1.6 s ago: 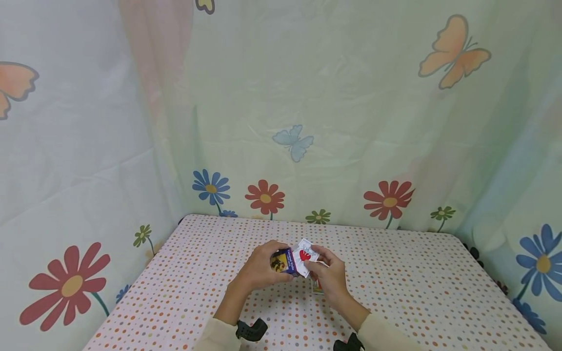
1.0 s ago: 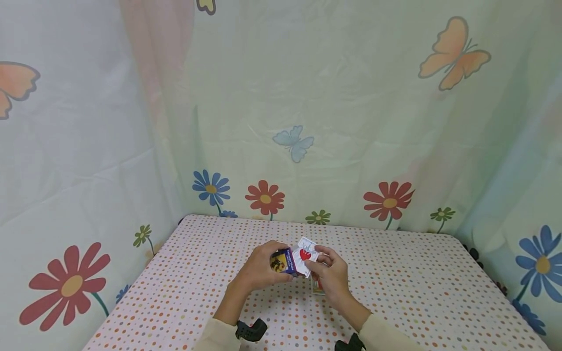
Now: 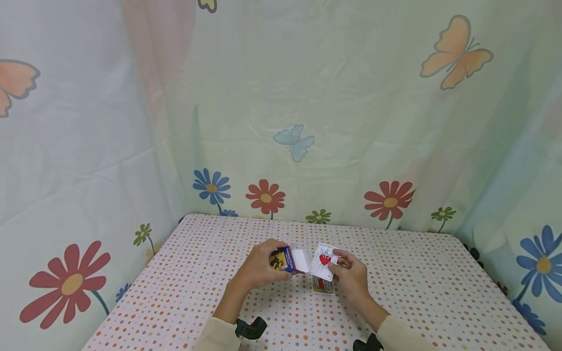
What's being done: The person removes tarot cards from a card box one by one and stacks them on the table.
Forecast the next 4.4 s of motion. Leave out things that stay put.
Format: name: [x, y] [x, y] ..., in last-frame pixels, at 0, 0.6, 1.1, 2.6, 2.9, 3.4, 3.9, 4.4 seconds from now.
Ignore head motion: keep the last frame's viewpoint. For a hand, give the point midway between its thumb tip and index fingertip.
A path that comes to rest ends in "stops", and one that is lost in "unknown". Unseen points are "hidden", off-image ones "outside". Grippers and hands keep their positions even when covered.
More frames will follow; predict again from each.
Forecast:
tarot card with red heart: [324, 261] [325, 269] [323, 276] stops
right hand: [343, 257] [343, 264] [340, 269] [340, 269] [339, 270] [340, 270] [341, 268] [340, 265]

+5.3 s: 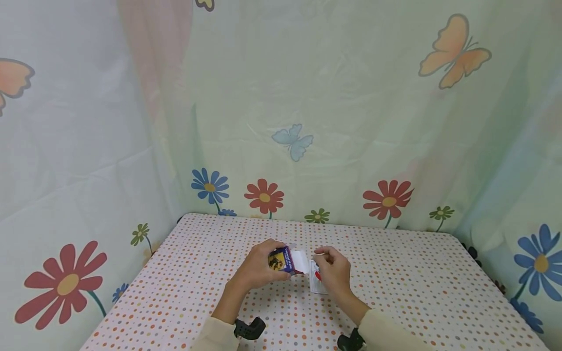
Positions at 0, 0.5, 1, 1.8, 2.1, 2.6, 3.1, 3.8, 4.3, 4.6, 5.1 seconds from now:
tarot card with black cloaked figure: hidden hidden hidden hidden [293, 258] [296, 260] [300, 262] [304, 261] [308, 260] [310, 260] [309, 265]
right hand: [328, 255] [317, 253] [307, 260] [307, 265] [308, 266] [310, 264] [317, 263] [329, 261] [334, 257] [335, 253] [331, 251]

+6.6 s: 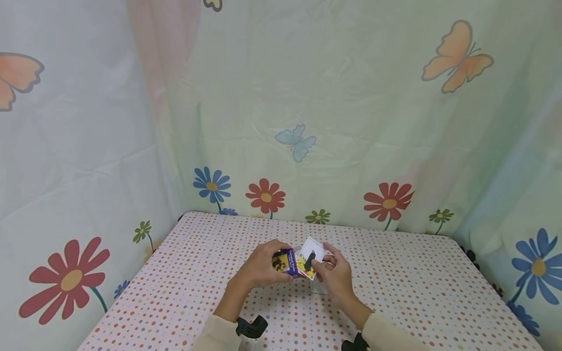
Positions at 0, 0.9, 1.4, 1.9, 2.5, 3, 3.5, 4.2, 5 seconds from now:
tarot card with black cloaked figure: [310, 259] [323, 263] [323, 272] [322, 276] [322, 277] stops
right hand: [330, 252] [344, 252] [341, 260] [340, 263] [339, 263] [338, 266] [335, 263] [325, 276] [325, 276]

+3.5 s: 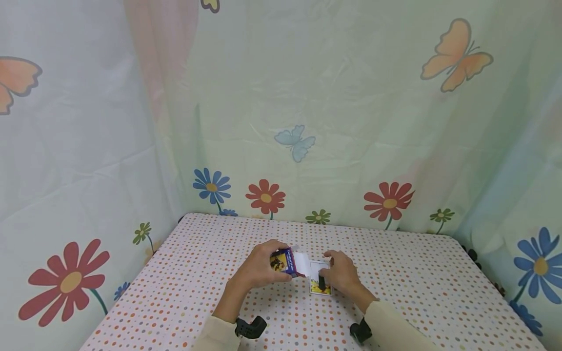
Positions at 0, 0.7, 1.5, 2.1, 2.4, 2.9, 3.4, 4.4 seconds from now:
right hand: [335, 264] [326, 276] [326, 277] [326, 277] [327, 277] [328, 276] [329, 265] [317, 255]

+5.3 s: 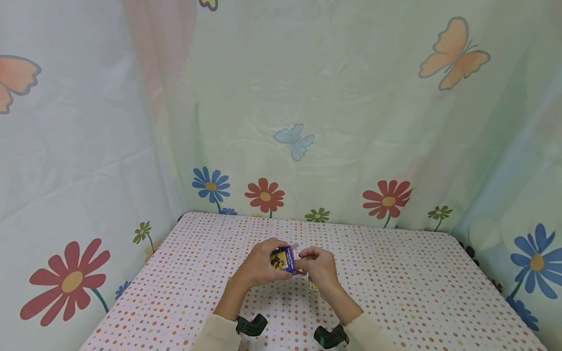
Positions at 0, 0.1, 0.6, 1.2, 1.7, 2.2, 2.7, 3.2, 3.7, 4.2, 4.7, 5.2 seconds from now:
dark tarot card with yellow pentacles: hidden hidden [294, 255] [300, 257] [303, 257] [306, 254] [310, 254] [309, 257] [306, 253] [306, 253] [308, 253] [312, 256]
right hand: [310, 260] [310, 261] [309, 262] [314, 258] [321, 255] [328, 250] [333, 244] [330, 241] [324, 241] [323, 247] [326, 251] [332, 249]

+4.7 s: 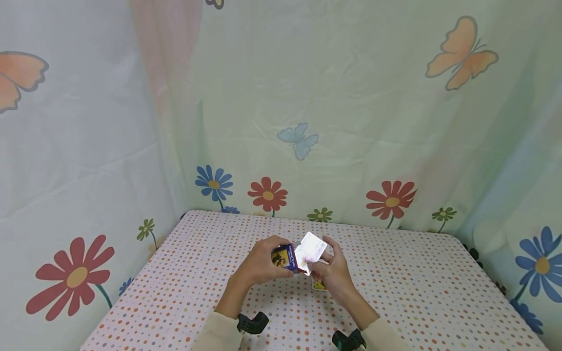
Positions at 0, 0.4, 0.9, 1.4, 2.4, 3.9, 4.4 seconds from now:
dark tarot card with yellow pentacles: [310, 253] [315, 255] [321, 260] [327, 266] [323, 274] stops
right hand: [329, 251] [335, 249] [343, 253] [349, 255] [340, 262] stops

